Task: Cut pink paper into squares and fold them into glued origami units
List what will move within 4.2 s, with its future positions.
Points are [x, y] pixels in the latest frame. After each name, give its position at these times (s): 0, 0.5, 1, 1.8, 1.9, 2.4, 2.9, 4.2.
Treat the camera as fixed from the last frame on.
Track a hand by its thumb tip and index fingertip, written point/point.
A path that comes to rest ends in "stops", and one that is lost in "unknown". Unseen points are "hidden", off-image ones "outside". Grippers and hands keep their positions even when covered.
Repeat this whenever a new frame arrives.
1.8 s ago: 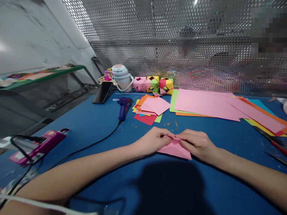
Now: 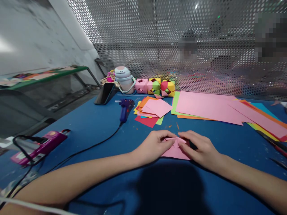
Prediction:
pink folded origami paper: [176, 150] [176, 149] [177, 150] [177, 149] [177, 149] [175, 154] [174, 151] [175, 157]
right hand: [182, 144]/[176, 138] [181, 141]/[177, 141] [181, 141]/[177, 141] [182, 141]/[178, 141] [181, 141]/[178, 142] [179, 144]/[178, 142] [180, 140]/[180, 143] [179, 144]/[179, 148]

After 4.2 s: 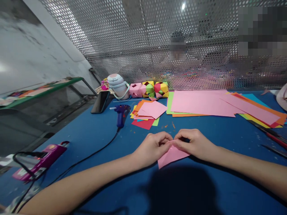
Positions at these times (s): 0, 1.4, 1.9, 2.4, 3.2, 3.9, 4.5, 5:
pink folded origami paper: [172, 154] [170, 154] [171, 141] [175, 147] [175, 150] [176, 149] [174, 147] [175, 146]
left hand: [173, 143]/[173, 144] [168, 151]/[177, 144] [168, 135]/[163, 135] [172, 138]/[166, 139] [172, 139]/[167, 141] [171, 143]/[171, 140] [174, 138]/[169, 140] [173, 138]/[167, 142]
right hand: [175, 141]/[175, 145] [174, 142]/[175, 147] [175, 135]/[177, 134] [179, 137]/[178, 142] [172, 139]/[170, 139] [175, 137]/[171, 139] stops

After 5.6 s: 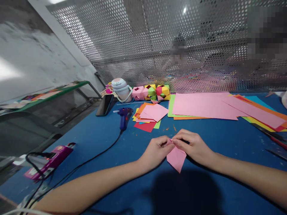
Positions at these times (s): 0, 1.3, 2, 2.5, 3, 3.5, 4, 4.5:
pink folded origami paper: [177, 157] [177, 157] [179, 156] [179, 157] [179, 160] [179, 162] [180, 161] [177, 148]
left hand: [175, 144]/[170, 151] [173, 144]/[174, 148] [173, 138]/[176, 144] [174, 140]/[175, 146] [173, 142]/[173, 149] [172, 146]/[173, 149] [172, 144]/[170, 150] [173, 141]/[175, 139]

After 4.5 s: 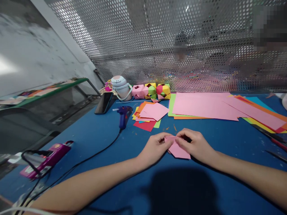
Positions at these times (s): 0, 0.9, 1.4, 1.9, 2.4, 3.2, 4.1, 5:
pink folded origami paper: [178, 148] [176, 145] [176, 145] [173, 140] [173, 142] [175, 146] stops
left hand: [174, 141]/[175, 139] [172, 139]/[169, 142] [171, 140]/[172, 138] [170, 138]/[168, 137] [174, 139]/[171, 141] [173, 137]/[170, 145] [171, 135]/[176, 138] [173, 140]/[177, 139]
right hand: [176, 139]/[176, 141] [178, 137]/[177, 142] [177, 138]/[176, 142] [178, 137]/[176, 130] [177, 137]/[175, 135] [177, 136]/[178, 140] [178, 137]/[175, 136] [179, 138]/[175, 139]

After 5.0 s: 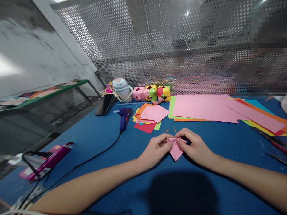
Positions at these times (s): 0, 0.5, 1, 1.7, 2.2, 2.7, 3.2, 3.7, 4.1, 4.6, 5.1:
pink folded origami paper: [176, 149] [175, 150] [174, 147] [174, 146] [175, 146] [175, 146] [172, 140] [173, 145] [176, 152] [174, 146] [172, 141]
left hand: [173, 142]/[177, 141] [173, 139]/[177, 143] [172, 138]/[174, 142] [172, 138]/[174, 141] [173, 138]/[170, 144] [173, 140]/[170, 143] [172, 137]/[166, 137] [174, 140]/[173, 144] [176, 145]/[176, 151] [173, 140]/[172, 145] [173, 137]/[171, 133]
right hand: [179, 140]/[175, 141] [176, 140]/[176, 142] [177, 139]/[176, 141] [177, 138]/[174, 138] [177, 138]/[176, 137] [177, 137]/[178, 141] [176, 138]/[178, 143] [176, 138]/[175, 142] [174, 144]/[171, 142] [175, 135]/[173, 139] [177, 134]/[177, 140]

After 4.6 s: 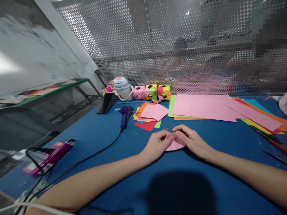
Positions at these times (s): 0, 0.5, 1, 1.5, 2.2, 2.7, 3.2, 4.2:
pink folded origami paper: [174, 143] [172, 139] [172, 142] [171, 138] [172, 141] [172, 142] [172, 142] [173, 144]
left hand: [173, 138]/[172, 143] [173, 135]/[171, 131] [174, 135]/[174, 137] [172, 133]/[174, 128] [172, 133]/[176, 132] [172, 133]/[177, 134] [172, 133]/[177, 134] [173, 135]/[177, 136]

